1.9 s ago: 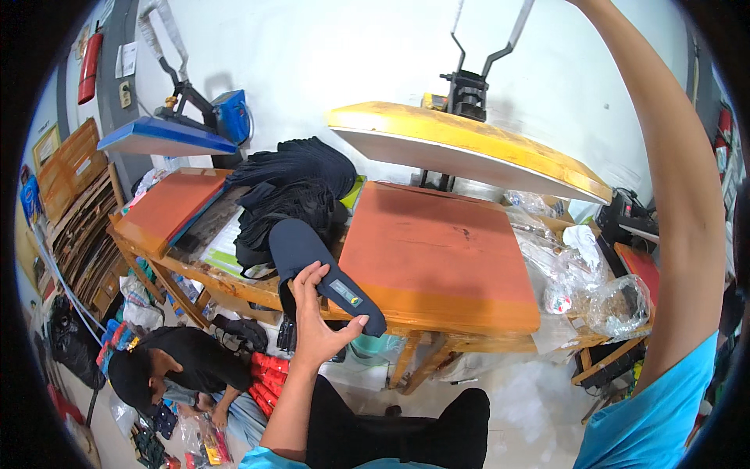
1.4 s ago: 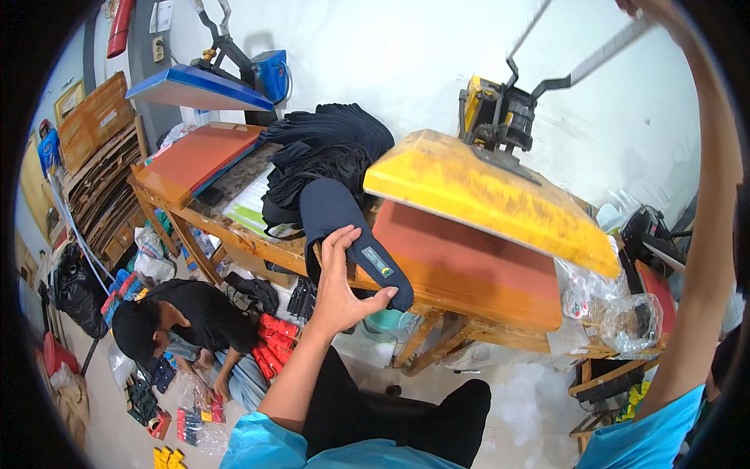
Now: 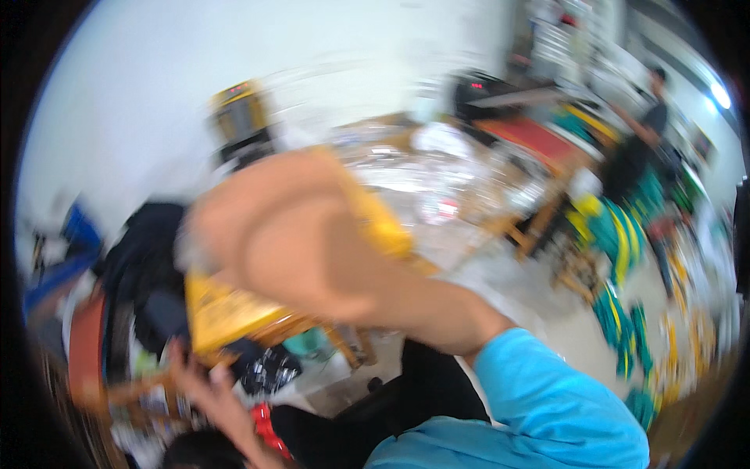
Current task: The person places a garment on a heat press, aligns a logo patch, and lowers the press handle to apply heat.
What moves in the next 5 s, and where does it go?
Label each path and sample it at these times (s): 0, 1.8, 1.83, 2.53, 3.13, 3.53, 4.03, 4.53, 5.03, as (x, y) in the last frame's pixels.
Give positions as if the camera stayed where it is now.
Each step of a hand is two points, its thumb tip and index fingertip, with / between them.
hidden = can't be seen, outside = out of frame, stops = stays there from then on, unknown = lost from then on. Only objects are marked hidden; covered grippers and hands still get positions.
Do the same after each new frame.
navy visor cap: (176, 322) hidden hidden (238, 342) (228, 338) (221, 333) (222, 332) (167, 318) (181, 321)
yellow heat press lid with lever handle: (252, 299) (315, 211) (308, 213) (298, 222) (301, 220) (300, 218) (299, 219) (304, 205) (260, 235)
left hand: (216, 359)/(176, 338) (207, 249)/(207, 204) (205, 256)/(201, 206) (208, 382)/(180, 365) (184, 349)/(163, 329) (216, 334)/(178, 318) (216, 329)/(181, 320) (233, 342)/(186, 325) (263, 334)/(196, 310)
right hand: (244, 254)/(256, 237) (225, 264)/(238, 267) (223, 266)/(234, 269) (229, 266)/(235, 258) (232, 263)/(242, 256) (226, 260)/(238, 252) (225, 263)/(235, 256) (238, 266)/(242, 257) (200, 208)/(247, 163)

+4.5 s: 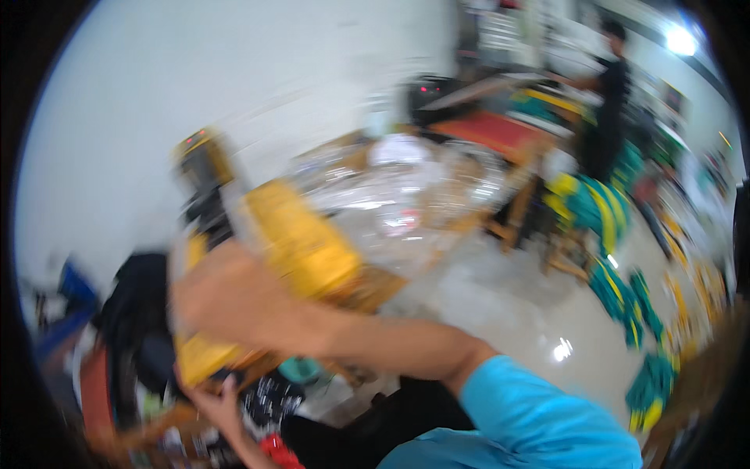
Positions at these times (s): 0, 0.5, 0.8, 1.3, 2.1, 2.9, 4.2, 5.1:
navy visor cap: (162, 361) (173, 362) (174, 363) (190, 352) (179, 368) (181, 359) (173, 360) (175, 360)
yellow heat press lid with lever handle: (267, 240) (231, 271) (233, 268) (210, 230) (191, 173) stops
small clear logo transfer film: hidden hidden (220, 360) (197, 356) (198, 372) (211, 357) stops
left hand: (225, 378)/(181, 366) (246, 366)/(185, 351) (250, 368)/(187, 349) (221, 367)/(176, 349) (232, 376)/(187, 356) (248, 369)/(185, 350) (208, 360)/(194, 345) (204, 362)/(197, 352)
right hand: (205, 307)/(208, 298) (160, 261)/(188, 218) (139, 201)/(165, 155) (128, 114)/(152, 77) (311, 431)/(285, 390) (264, 419)/(221, 364) (236, 381)/(199, 355) (243, 384)/(222, 379)

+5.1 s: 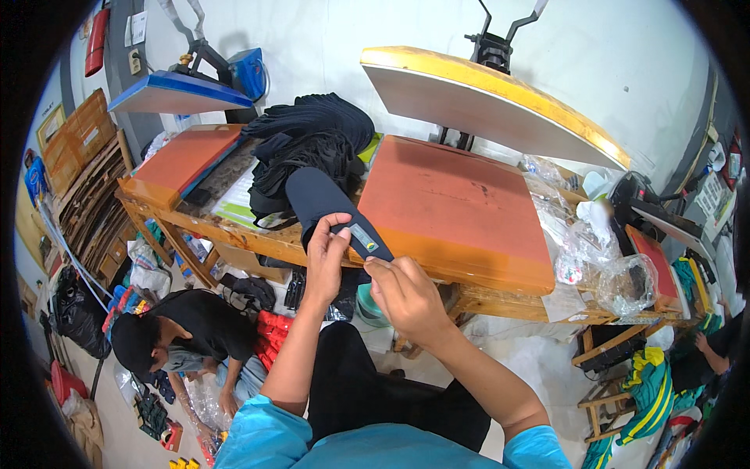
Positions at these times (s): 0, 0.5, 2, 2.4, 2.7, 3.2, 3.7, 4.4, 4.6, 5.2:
navy visor cap: (328, 206) (328, 206) (321, 207) (321, 206) (321, 224) (323, 240) (335, 242) (335, 242) (333, 242) (341, 251)
small clear logo transfer film: (363, 237) (361, 236) (365, 237) (365, 238) (332, 236) hidden hidden hidden hidden hidden
left hand: (348, 231)/(348, 218) (375, 254)/(348, 217) (379, 258)/(348, 216) (377, 259)/(349, 218) (340, 252)/(322, 217) (313, 223)/(298, 199) (336, 235)/(315, 201) (337, 232)/(315, 201) (334, 231)/(311, 201) (337, 238)/(318, 202)
right hand: (379, 282)/(372, 263) (379, 283)/(379, 274) (355, 226)/(351, 218) (357, 225)/(352, 215) (327, 225)/(332, 216) (311, 219)/(313, 212) (316, 214)/(315, 209) (312, 214)/(317, 206) (312, 212)/(314, 205) (335, 241)/(330, 226)

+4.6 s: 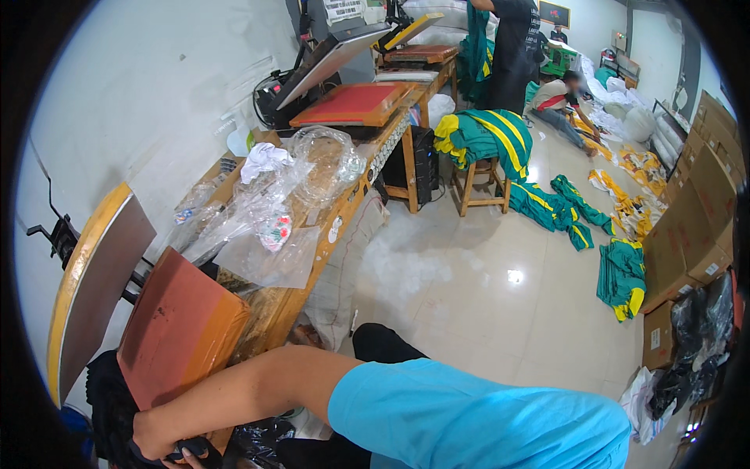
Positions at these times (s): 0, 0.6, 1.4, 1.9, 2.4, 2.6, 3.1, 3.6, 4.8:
navy visor cap: (191, 447) (197, 447) (195, 449) (189, 447) (186, 443) (187, 456) (155, 450) (153, 451) (159, 444)
left hand: (180, 446)/(159, 447) (184, 447)/(159, 443) (186, 446)/(160, 445) (186, 445)/(158, 444) (186, 443)/(156, 441) (180, 455)/(159, 457) (196, 438)/(165, 436) (197, 437)/(164, 434) (203, 438)/(166, 437)
right hand: (164, 455)/(160, 448) (184, 451)/(175, 448) (180, 458)/(172, 452) (173, 450)/(168, 452) (165, 448)/(162, 448) (168, 459)/(163, 456) (169, 437)/(166, 449) (168, 441)/(168, 442) (194, 363)/(153, 354)

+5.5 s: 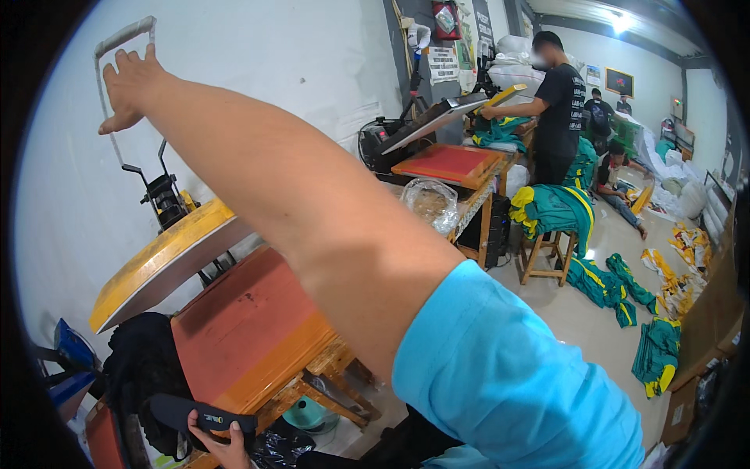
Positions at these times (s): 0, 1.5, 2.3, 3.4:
navy visor cap: (193, 415) (203, 416) (177, 416) (243, 422)
yellow heat press lid with lever handle: (178, 252) hidden (239, 323) (257, 305)
left hand: (228, 422)/(193, 410) (227, 421)/(187, 410) (240, 418)/(196, 408) (139, 391)/(116, 357)

